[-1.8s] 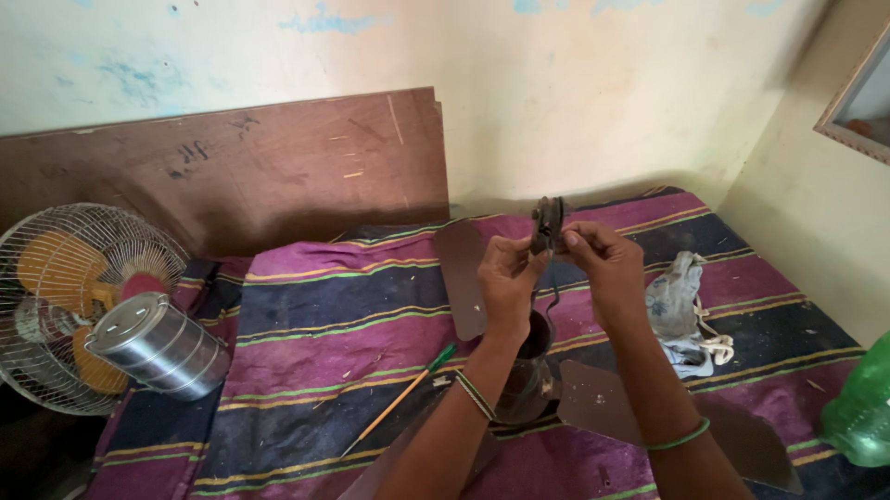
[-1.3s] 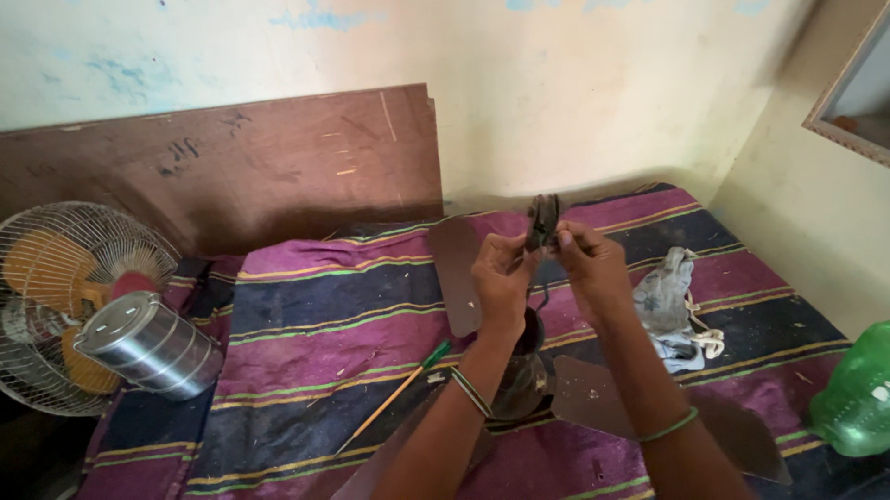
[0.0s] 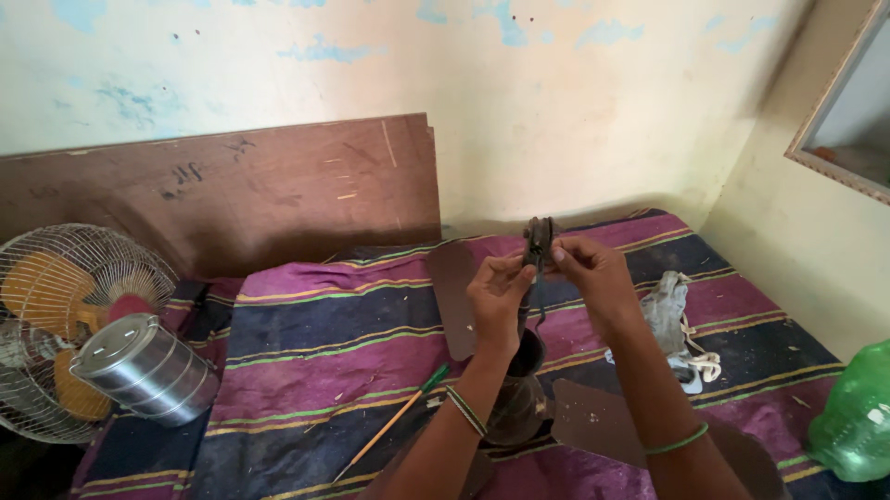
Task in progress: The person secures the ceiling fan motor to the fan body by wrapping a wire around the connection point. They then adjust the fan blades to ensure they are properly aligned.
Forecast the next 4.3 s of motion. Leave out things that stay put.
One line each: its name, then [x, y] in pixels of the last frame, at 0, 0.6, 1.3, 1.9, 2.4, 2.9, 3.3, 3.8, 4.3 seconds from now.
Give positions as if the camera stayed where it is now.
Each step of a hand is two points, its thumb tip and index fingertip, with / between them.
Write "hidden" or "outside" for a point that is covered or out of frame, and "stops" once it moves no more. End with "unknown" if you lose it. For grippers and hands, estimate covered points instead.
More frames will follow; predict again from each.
right hand: [556, 250]/[545, 248] [552, 260]/[551, 250] [559, 258]/[555, 249] [563, 250]/[553, 252] [553, 267]/[554, 248] [560, 256]/[549, 255] stops

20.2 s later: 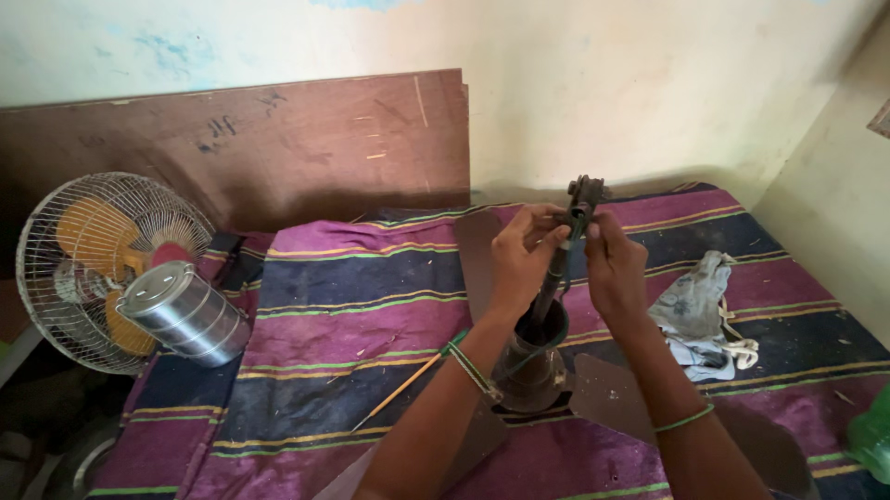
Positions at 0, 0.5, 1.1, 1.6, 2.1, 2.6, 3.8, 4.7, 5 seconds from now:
left hand: [568, 227]/[561, 211] [568, 228]/[562, 210] [570, 223]/[563, 203] [572, 223]/[565, 210] [600, 186]/[595, 153] [603, 174]/[595, 162] [570, 218]/[561, 212] [577, 197]/[570, 171] [577, 200]/[572, 177]
right hand: [591, 223]/[587, 223] [596, 225]/[600, 215] [592, 233]/[599, 213] [594, 220]/[593, 217] [612, 210]/[600, 192] [587, 222]/[583, 203] [594, 224]/[595, 204] [609, 197]/[610, 173] [611, 184]/[608, 175]

